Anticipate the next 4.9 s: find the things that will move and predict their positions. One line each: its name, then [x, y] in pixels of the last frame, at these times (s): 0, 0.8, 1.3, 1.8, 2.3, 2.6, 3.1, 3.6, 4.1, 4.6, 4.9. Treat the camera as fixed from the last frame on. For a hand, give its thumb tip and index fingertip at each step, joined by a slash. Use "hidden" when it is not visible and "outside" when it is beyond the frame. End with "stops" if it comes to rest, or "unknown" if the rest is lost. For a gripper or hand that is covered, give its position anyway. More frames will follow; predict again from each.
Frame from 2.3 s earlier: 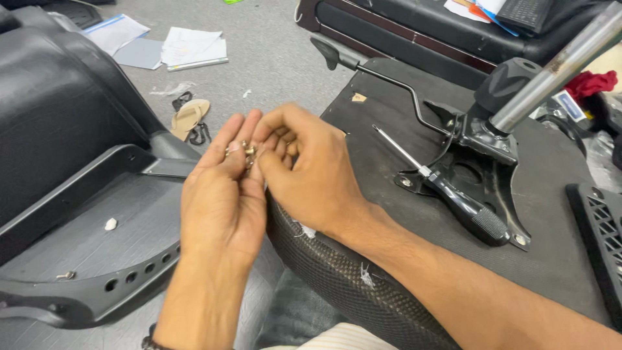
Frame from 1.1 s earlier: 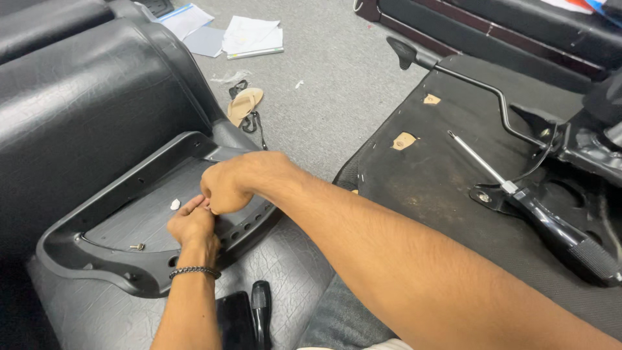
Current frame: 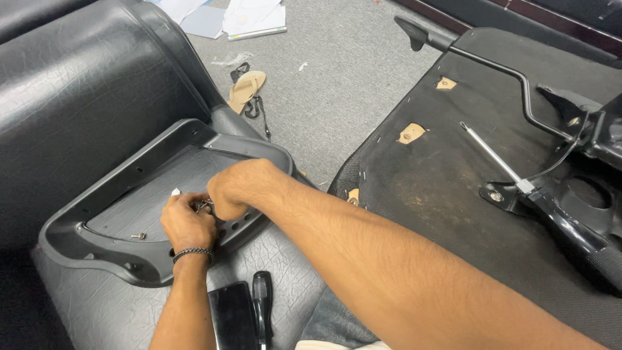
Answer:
bunch of metal screws: [202, 206] [217, 239] stops
large black-handled screwdriver: [549, 208] [549, 208] [549, 208] [549, 208] [572, 227] outside outside outside outside outside outside
single silver screw: [496, 195] [496, 195] [496, 195] [496, 195] [496, 195] [496, 195] [496, 195] [496, 195] [496, 195] [509, 197] [509, 195]
left hand: [206, 209]/[206, 198] [399, 148]/[367, 154] [439, 166]/[367, 172] [455, 181]/[394, 137] [528, 213]/[541, 175] [535, 195]/[544, 192] [509, 196]/[539, 184] [514, 194]/[536, 192] [517, 198]/[537, 196] [521, 174]/[527, 164] [578, 167]/[593, 160]
right hand: [239, 206]/[234, 207] [311, 49]/[304, 64] [497, 105]/[499, 99] [611, 258]/outside [621, 269]/outside outside outside outside outside outside outside

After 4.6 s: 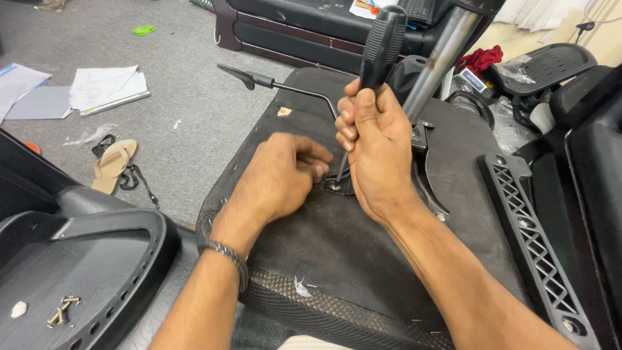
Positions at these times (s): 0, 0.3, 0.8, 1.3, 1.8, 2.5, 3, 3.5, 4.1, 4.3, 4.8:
large black-handled screwdriver: [365, 92] [373, 100] [363, 96] [347, 89] [368, 106] [344, 88] [344, 90] stops
left hand: [321, 167]/[326, 159] [344, 153]/[355, 147] [347, 162]/[344, 159] [344, 166]/[333, 163] [350, 168]/[351, 159] [345, 167]/[332, 166] [352, 170]/[329, 166] [346, 166]/[334, 160] [346, 163]/[336, 157] [347, 168]/[332, 160] [347, 162]/[337, 156]
right hand: [366, 91]/[349, 96] [386, 78]/[361, 104] [357, 79]/[354, 98] [341, 81]/[322, 95] [346, 73]/[371, 110] [337, 87]/[334, 77] [336, 99]/[332, 87] [338, 102]/[336, 88] [339, 104]/[332, 89] [342, 107]/[340, 85] [353, 105]/[336, 95]

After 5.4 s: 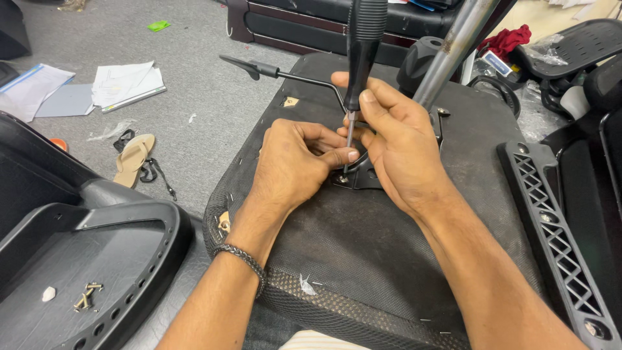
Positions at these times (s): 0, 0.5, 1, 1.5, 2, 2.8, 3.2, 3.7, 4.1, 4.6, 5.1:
right hand: [359, 94]/[339, 79] [362, 95]/[344, 81] [363, 93]/[347, 83] [361, 91]/[345, 73] [364, 89]/[345, 77] [352, 97]/[351, 73] [354, 96]/[348, 79] [356, 91]/[348, 81] [354, 93]/[350, 71] [355, 94]/[346, 69] [367, 90]/[348, 74]

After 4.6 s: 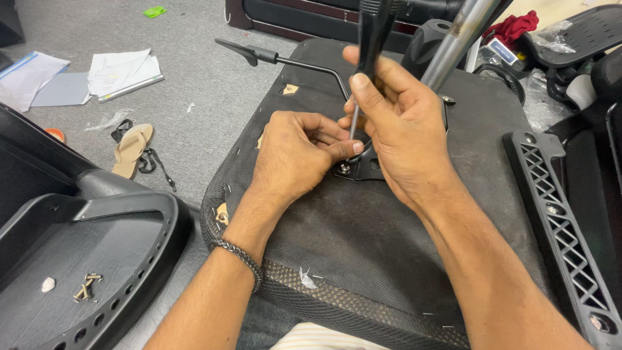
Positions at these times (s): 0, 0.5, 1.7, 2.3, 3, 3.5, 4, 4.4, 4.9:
right hand: [359, 80]/[349, 53] [371, 76]/[352, 60] [369, 77]/[355, 61] [360, 79]/[346, 69] [373, 73]/[358, 56] [372, 76]/[351, 67] [366, 77]/[351, 69] [356, 82]/[346, 68] [357, 82]/[353, 69]

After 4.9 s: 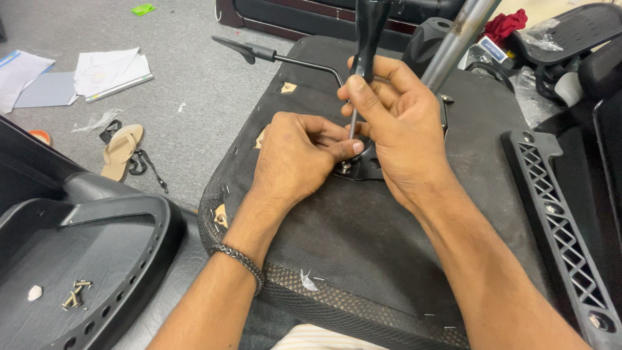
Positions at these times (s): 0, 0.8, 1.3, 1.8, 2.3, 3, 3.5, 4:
large black-handled screwdriver: [362, 66] [357, 65] [361, 64] [368, 60] [352, 57] [355, 42] [349, 49] [358, 49]
single silver screw: [346, 166] [346, 166] [347, 166] [346, 165] [349, 166] [350, 151] stops
left hand: [363, 146]/[351, 140] [358, 138]/[352, 133] [362, 137]/[353, 133] [361, 137]/[351, 134] [359, 132]/[358, 124] [359, 125]/[354, 117] stops
right hand: [356, 80]/[351, 67] [367, 76]/[347, 64] [369, 76]/[347, 67] [370, 73]/[343, 74] [354, 73]/[331, 73] [351, 70]/[347, 56] [362, 75]/[359, 60] [357, 68]/[357, 61]

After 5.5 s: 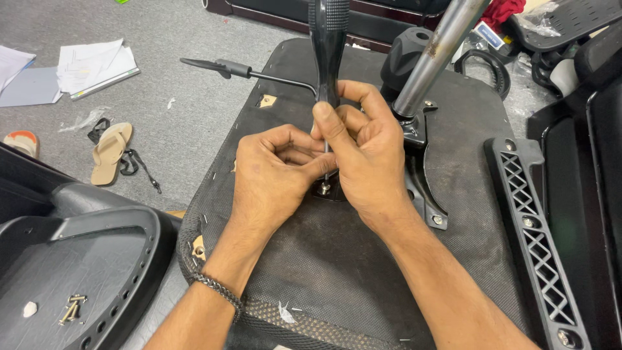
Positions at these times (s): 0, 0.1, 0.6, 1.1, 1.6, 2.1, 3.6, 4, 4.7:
large black-handled screwdriver: [328, 86] [328, 83] [337, 84] [327, 86] [326, 90] [376, 78] [338, 92] [336, 96] [331, 104]
left hand: [337, 157]/[325, 150] [336, 159]/[327, 153] [338, 161]/[334, 152] [338, 164]/[322, 162] [337, 169]/[331, 165] [314, 200]/[340, 177] [329, 194]/[323, 182] [324, 196]/[328, 179] [340, 200]/[313, 182]
right hand: [322, 107]/[322, 92] [325, 105]/[319, 93] [330, 105]/[329, 100] [316, 122]/[316, 108] [325, 129]/[320, 121] [368, 109]/[355, 106] [354, 118]/[340, 122] [353, 123]/[339, 126] [350, 126]/[338, 132]

